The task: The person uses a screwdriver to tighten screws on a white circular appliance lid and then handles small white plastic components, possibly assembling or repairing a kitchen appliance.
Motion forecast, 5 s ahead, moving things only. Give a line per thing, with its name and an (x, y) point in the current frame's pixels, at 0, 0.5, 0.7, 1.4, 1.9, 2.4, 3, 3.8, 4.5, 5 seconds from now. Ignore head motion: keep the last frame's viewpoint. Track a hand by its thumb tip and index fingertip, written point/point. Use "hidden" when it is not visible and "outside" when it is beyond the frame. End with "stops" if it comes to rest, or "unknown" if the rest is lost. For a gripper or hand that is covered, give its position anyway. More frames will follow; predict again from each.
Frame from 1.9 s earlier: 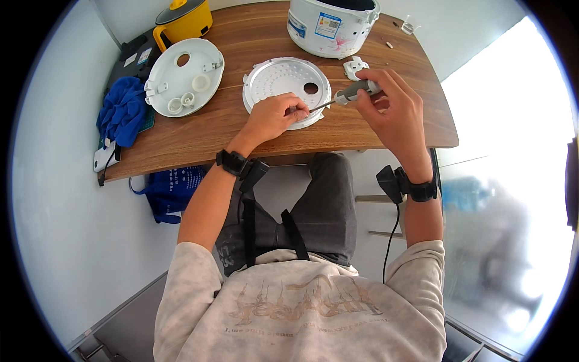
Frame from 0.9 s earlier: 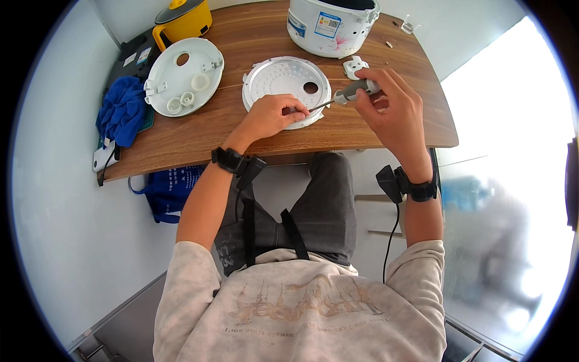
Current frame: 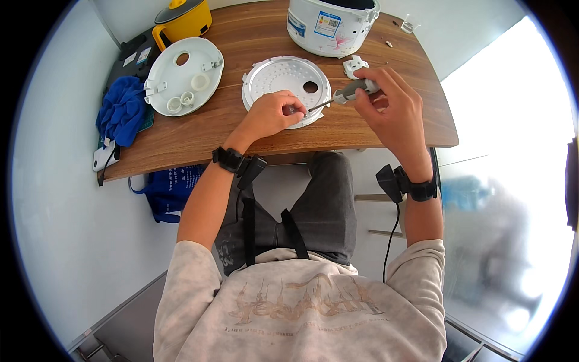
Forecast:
gray-handled screwdriver: (342, 95) (342, 99) (340, 99) (338, 101) (338, 102) (340, 102) (342, 103) (340, 102) (330, 97) (325, 96)
right hand: (359, 91)/(358, 75) (360, 95)/(359, 80) (358, 96)/(356, 80) (354, 101)/(351, 85) (355, 104)/(353, 89) unknown

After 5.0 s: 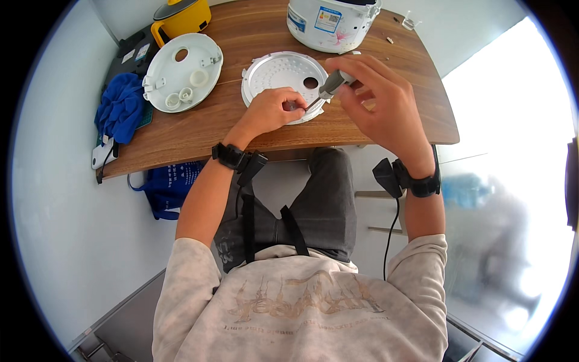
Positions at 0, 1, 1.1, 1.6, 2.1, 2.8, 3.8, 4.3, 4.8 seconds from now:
gray-handled screwdriver: (327, 91) (333, 90) (334, 90) (338, 93) (339, 92) (338, 94) (347, 90) (373, 99) (370, 95)
left hand: (302, 113)/(301, 108) (301, 112)/(302, 108) (301, 112)/(303, 108) (301, 112)/(304, 107) (302, 112)/(304, 108) (303, 114)/(303, 109) (300, 112)/(302, 108) (304, 129)/(307, 121) (315, 138)/(314, 134)
right hand: (343, 88)/(333, 67) (360, 88)/(344, 64) (361, 88)/(346, 64) (368, 93)/(353, 69) (375, 94)/(356, 71) (368, 96)/(354, 76) (380, 92)/(369, 74) (397, 115)/(401, 103) (390, 113)/(395, 106)

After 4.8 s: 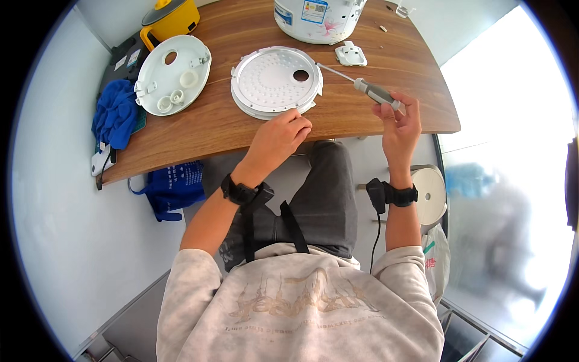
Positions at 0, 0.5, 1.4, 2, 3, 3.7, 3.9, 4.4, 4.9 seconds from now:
small metal screw: hidden hidden hidden (282, 120) (306, 104) (292, 108) stops
left hand: (308, 132)/(306, 128) (284, 116)/(283, 111) (281, 122)/(279, 119) (281, 119)/(283, 112) (247, 97)/(265, 90) (251, 99)/(268, 96) (253, 100)/(269, 97) (259, 105)/(271, 99) (263, 107)/(272, 101)
right hand: (384, 102)/(389, 94) (375, 107)/(381, 103) (365, 106)/(372, 98) (288, 125)/(288, 119) (313, 106)/(315, 101) (303, 108)/(302, 105) stops

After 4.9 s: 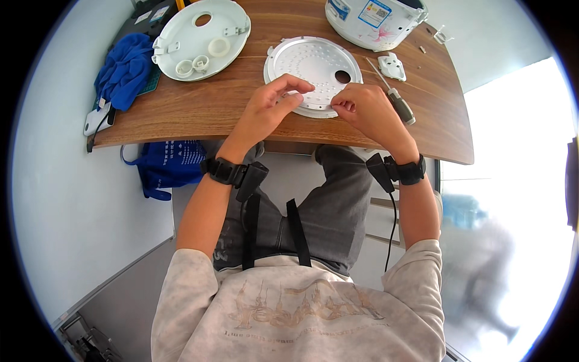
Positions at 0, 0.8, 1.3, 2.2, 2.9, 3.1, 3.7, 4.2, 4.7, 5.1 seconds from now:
gray-handled screwdriver: (393, 93) (393, 93) (393, 93) (393, 93) (393, 93) (393, 93) (393, 93) (398, 94) (396, 111) (392, 111)
left hand: (301, 97)/(311, 92) (316, 110)/(317, 102) (316, 110)/(316, 102) (317, 110)/(318, 102) (317, 110)/(317, 102) (318, 110)/(316, 102) (313, 110)/(328, 104) (311, 110)/(327, 106) stops
right hand: (338, 106)/(336, 105) (336, 105)/(338, 106) (339, 106)/(336, 101) (337, 105)/(338, 103) (339, 105)/(338, 103) (336, 105)/(337, 102) (400, 102)/(407, 96) (403, 108)/(410, 103) (414, 111)/(419, 112) (411, 105)/(416, 112)

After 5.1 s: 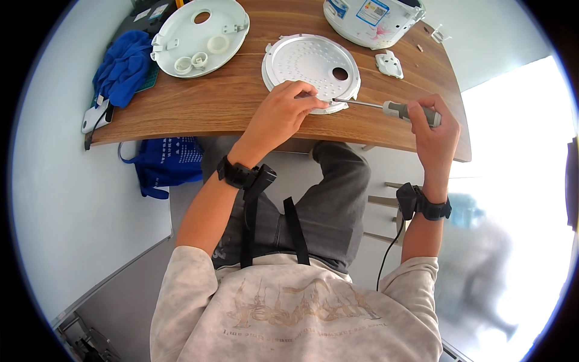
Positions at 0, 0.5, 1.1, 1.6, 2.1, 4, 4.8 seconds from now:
gray-handled screwdriver: (390, 108) (389, 107) (378, 90) (369, 65) (349, 55) (364, 64) (356, 66)
right hand: (409, 102)/(414, 109) (409, 100)/(414, 108) (392, 78)/(406, 80) (383, 59)/(389, 47) (351, 49)/(353, 33) (377, 64)/(373, 48) (354, 71)/(368, 55)

